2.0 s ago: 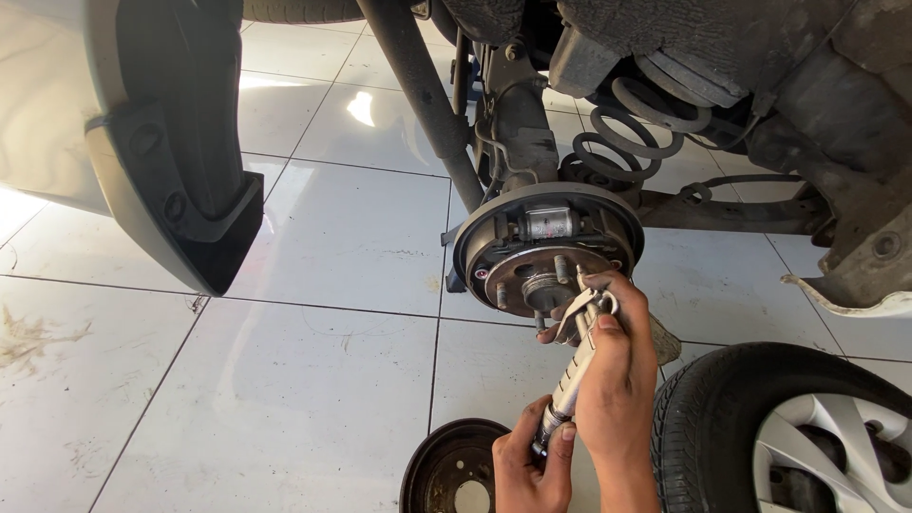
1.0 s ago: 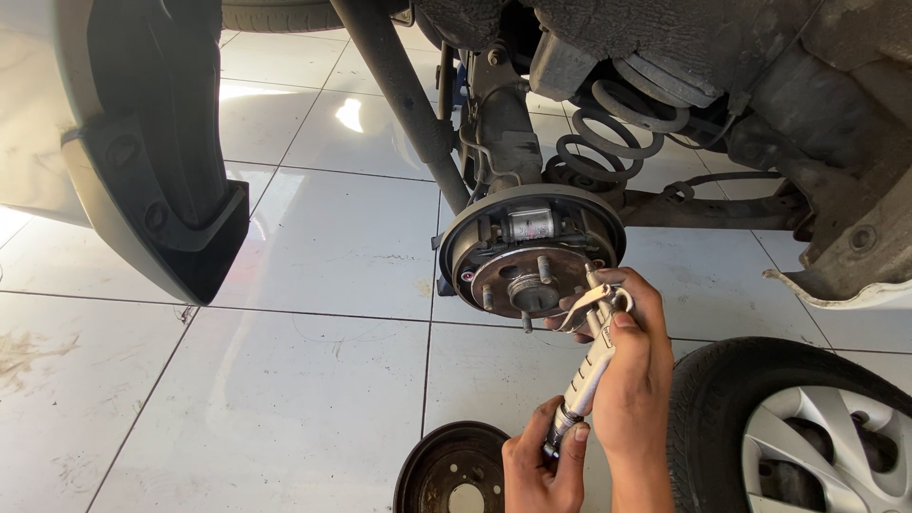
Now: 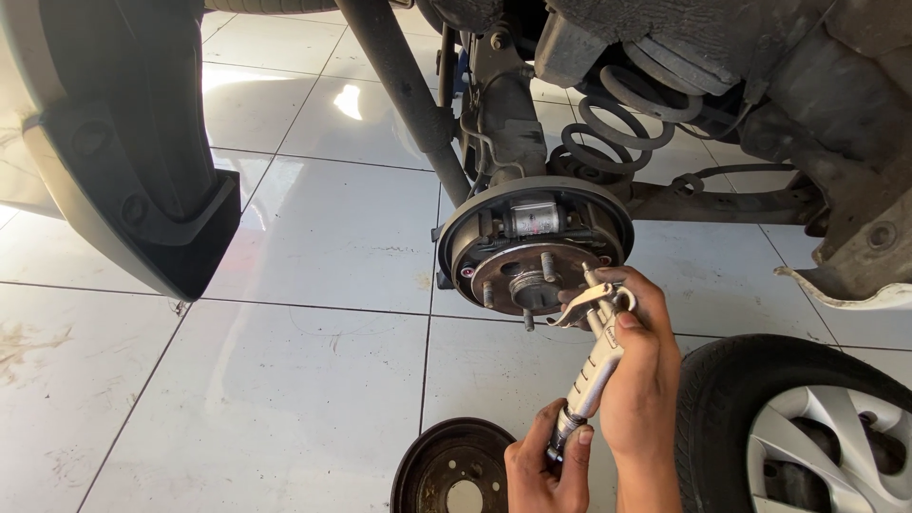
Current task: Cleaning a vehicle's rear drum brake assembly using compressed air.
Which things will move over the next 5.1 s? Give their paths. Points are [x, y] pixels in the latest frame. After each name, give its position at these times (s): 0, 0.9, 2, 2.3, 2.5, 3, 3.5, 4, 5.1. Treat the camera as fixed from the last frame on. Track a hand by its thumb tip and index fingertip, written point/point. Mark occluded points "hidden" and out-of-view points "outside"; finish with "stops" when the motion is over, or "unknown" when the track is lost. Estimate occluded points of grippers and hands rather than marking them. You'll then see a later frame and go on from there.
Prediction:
silver air blow gun: [601, 346] [556, 366] [491, 372] [490, 369] [491, 365] [484, 360] [496, 358] stops
orange air hose with metal coupler: [563, 433] [525, 451] [479, 452] [482, 450] [483, 446] [482, 442] [491, 443] stops
left hand: [585, 429]/[571, 406] [544, 443]/[529, 417] [495, 445]/[489, 422] [498, 444]/[493, 425] [500, 442]/[494, 425] [497, 441]/[490, 419] [506, 436]/[500, 414] [511, 435]/[504, 413] [515, 434]/[508, 411]
right hand: [632, 326]/[597, 282] [579, 346]/[558, 307] [505, 355]/[483, 312] [506, 350]/[481, 309] [506, 349]/[484, 306] [501, 345]/[476, 300] [515, 340]/[495, 289] stops

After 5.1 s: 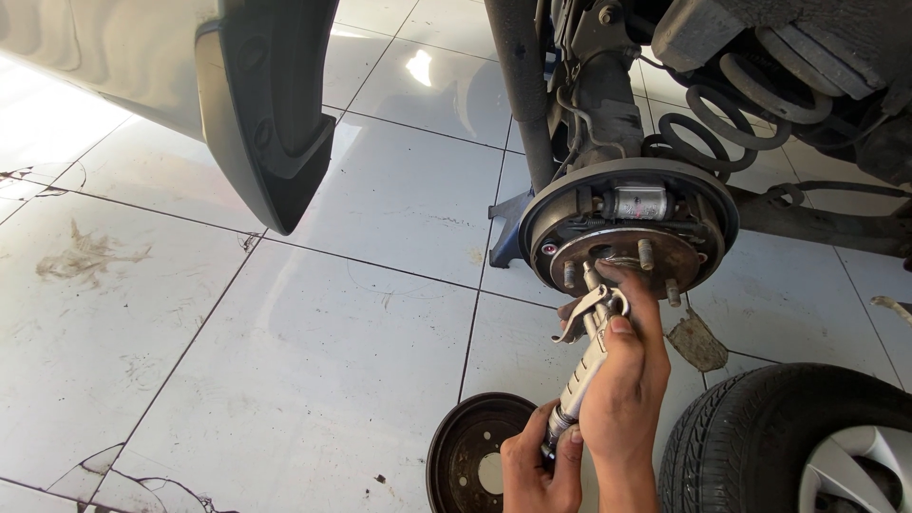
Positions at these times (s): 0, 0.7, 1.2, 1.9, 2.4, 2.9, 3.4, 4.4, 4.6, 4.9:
silver air blow gun: [593, 341] [574, 372] [561, 441] [570, 423] [618, 405] [723, 392] [740, 387] [752, 390] [760, 388] [785, 393]
orange air hose with metal coupler: [554, 430] [589, 468] [553, 507] [569, 483] [604, 475] [655, 460] [645, 455] [657, 466] [673, 469] [692, 471]
left hand: [577, 426]/[571, 402] [604, 455]/[606, 453] [564, 497]/outside [579, 459]/[572, 484] [618, 467]/[606, 491] [673, 453]/[668, 474] [666, 456]/[651, 461] [679, 464]/[675, 448] [695, 465]/[688, 449] [718, 470]/[702, 452]
right hand: [623, 325]/[598, 273] [589, 337]/[555, 318] [574, 402]/[553, 394] [578, 373]/[554, 362] [641, 371]/[613, 351] [762, 370]/[724, 328] [776, 373]/[741, 325] [796, 375]/[757, 324] [799, 373]/[761, 324] [819, 369]/[793, 325]

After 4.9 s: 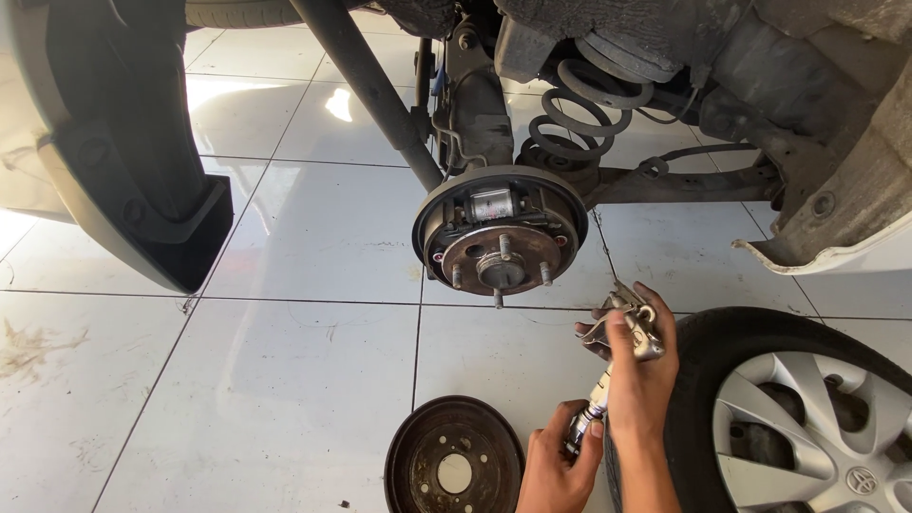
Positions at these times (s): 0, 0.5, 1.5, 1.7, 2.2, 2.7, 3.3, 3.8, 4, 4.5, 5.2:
silver air blow gun: [624, 345] [665, 350] [575, 353] [566, 360] [532, 350] [533, 345] [585, 355] [617, 359] [644, 365] [693, 373] [630, 371]
orange air hose with metal coupler: [580, 429] [571, 430] [520, 397] [524, 402] [477, 396] [477, 397] [510, 406] [502, 420] [507, 431] [526, 451] [484, 430]
left hand: [596, 423]/[590, 411] [588, 426]/[585, 411] [555, 387]/[546, 407] [557, 394]/[557, 386] [508, 378]/[527, 390] [510, 381]/[528, 383] [549, 402]/[544, 379] [553, 416]/[542, 397] [559, 450]/[550, 403] [576, 482]/[572, 416] [486, 450]/[537, 410]
right hand: [640, 319]/[624, 287] [697, 320]/[673, 300] [593, 341]/[569, 327] [580, 347]/[572, 342] [908, 392]/[757, 364] [606, 357]/[600, 321] [584, 375]/[579, 332] [615, 380]/[612, 338] [643, 382]/[638, 329] [720, 374]/[691, 322] [629, 366]/[631, 355]

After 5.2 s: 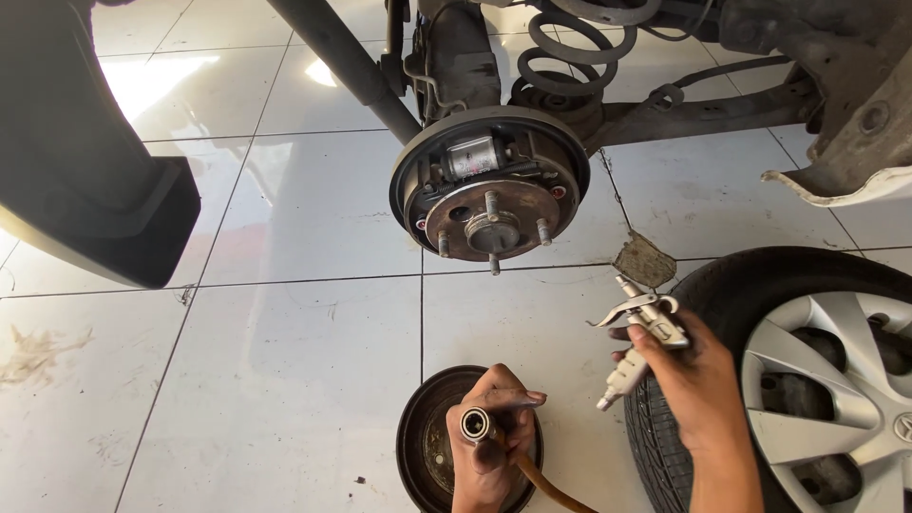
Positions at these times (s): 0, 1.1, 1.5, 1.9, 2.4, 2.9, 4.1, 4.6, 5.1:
silver air blow gun: [641, 338] [728, 374] [728, 374] [728, 374] [728, 374] [728, 374] [728, 374] [728, 374] [710, 373]
orange air hose with metal coupler: [477, 426] [476, 378] [488, 372] [543, 346] [602, 372] [609, 386] [630, 406] [637, 402] [549, 358]
left hand: [478, 454]/[538, 395] [462, 385]/[501, 348] [470, 369]/[493, 349] [534, 342]/[542, 334] [608, 366]/[604, 343] [591, 403]/[587, 387] [628, 410]/[620, 401] [631, 405]/[625, 389] [534, 375]/[539, 342]
right hand: [639, 331]/[641, 317] [668, 412]/[665, 422] outside [618, 316]/[602, 302] [621, 390]/[595, 348] [648, 393]/[628, 370] [640, 382]/[645, 382] [644, 365]/[641, 372] [697, 396]/[753, 424]

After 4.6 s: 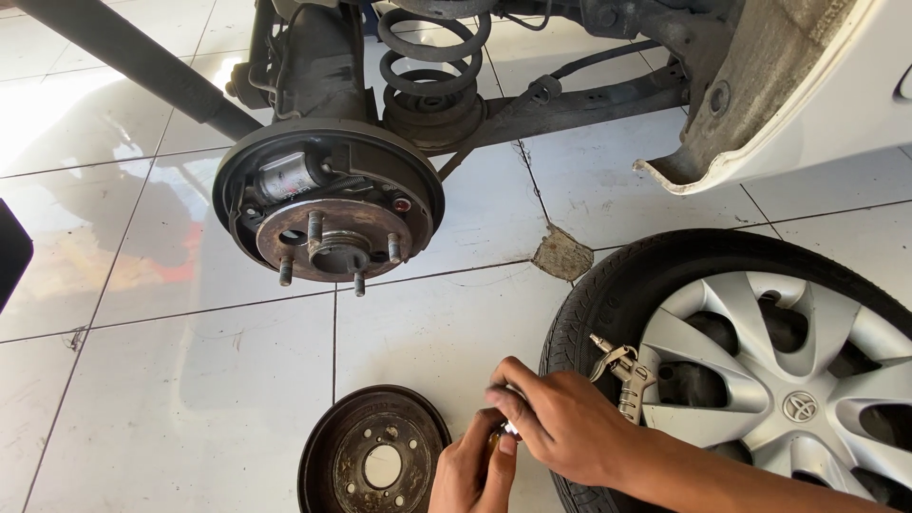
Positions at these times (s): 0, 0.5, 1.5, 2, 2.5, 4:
silver air blow gun: [627, 373] [615, 374] [526, 326] [349, 331] [361, 345] [417, 355]
orange air hose with metal coupler: [506, 430] [420, 392] [432, 425] [379, 432] [398, 441] [434, 437]
left hand: [502, 433]/[505, 413] [399, 415]/[414, 374] [431, 415]/[425, 404] [394, 428]/[391, 398] [411, 439]/[403, 412] [448, 443]/[439, 415]
right hand: [502, 393]/[509, 397] [603, 400]/[661, 421] [517, 325]/[489, 346] [334, 308]/[340, 355] [331, 333]/[332, 357] [390, 349]/[405, 382]

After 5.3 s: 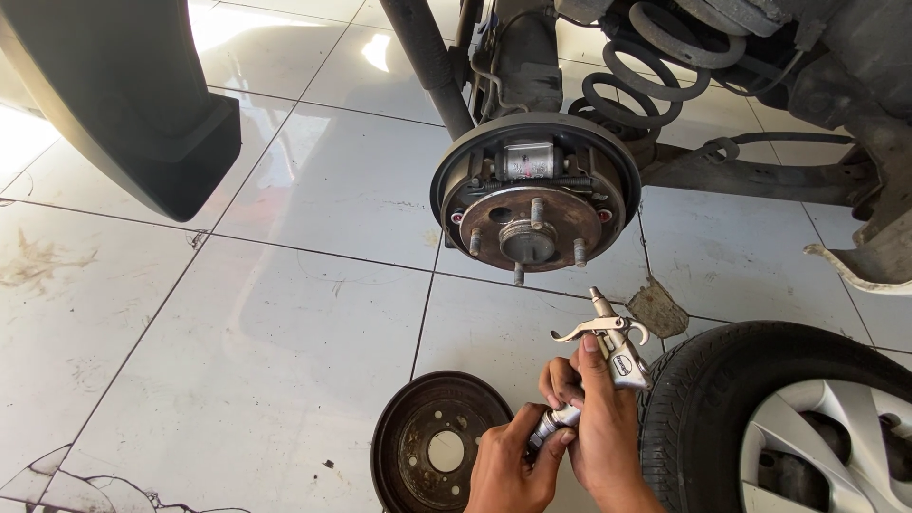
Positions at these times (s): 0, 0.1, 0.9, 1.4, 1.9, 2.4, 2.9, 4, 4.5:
silver air blow gun: [608, 353] [609, 353] [589, 352] [589, 353] [580, 357] [582, 361] [598, 374] stops
orange air hose with metal coupler: [549, 426] [549, 424] [536, 421] [535, 425] [528, 427] [531, 428] [545, 437] [531, 451] [532, 450]
left hand: [569, 432]/[551, 432] [569, 432]/[552, 428] [552, 428]/[542, 419] [552, 430]/[542, 419] [546, 432]/[536, 400] [548, 424]/[537, 404] [560, 449]/[545, 435] [551, 455]/[539, 441] [552, 455]/[539, 434]
right hand: [589, 334]/[584, 379] [590, 333]/[586, 379] [569, 334]/[562, 370] [570, 336]/[561, 371] [563, 341]/[541, 372] [572, 341]/[635, 312] [595, 353]/[602, 332] [574, 354]/[584, 326] [577, 353]/[593, 322]

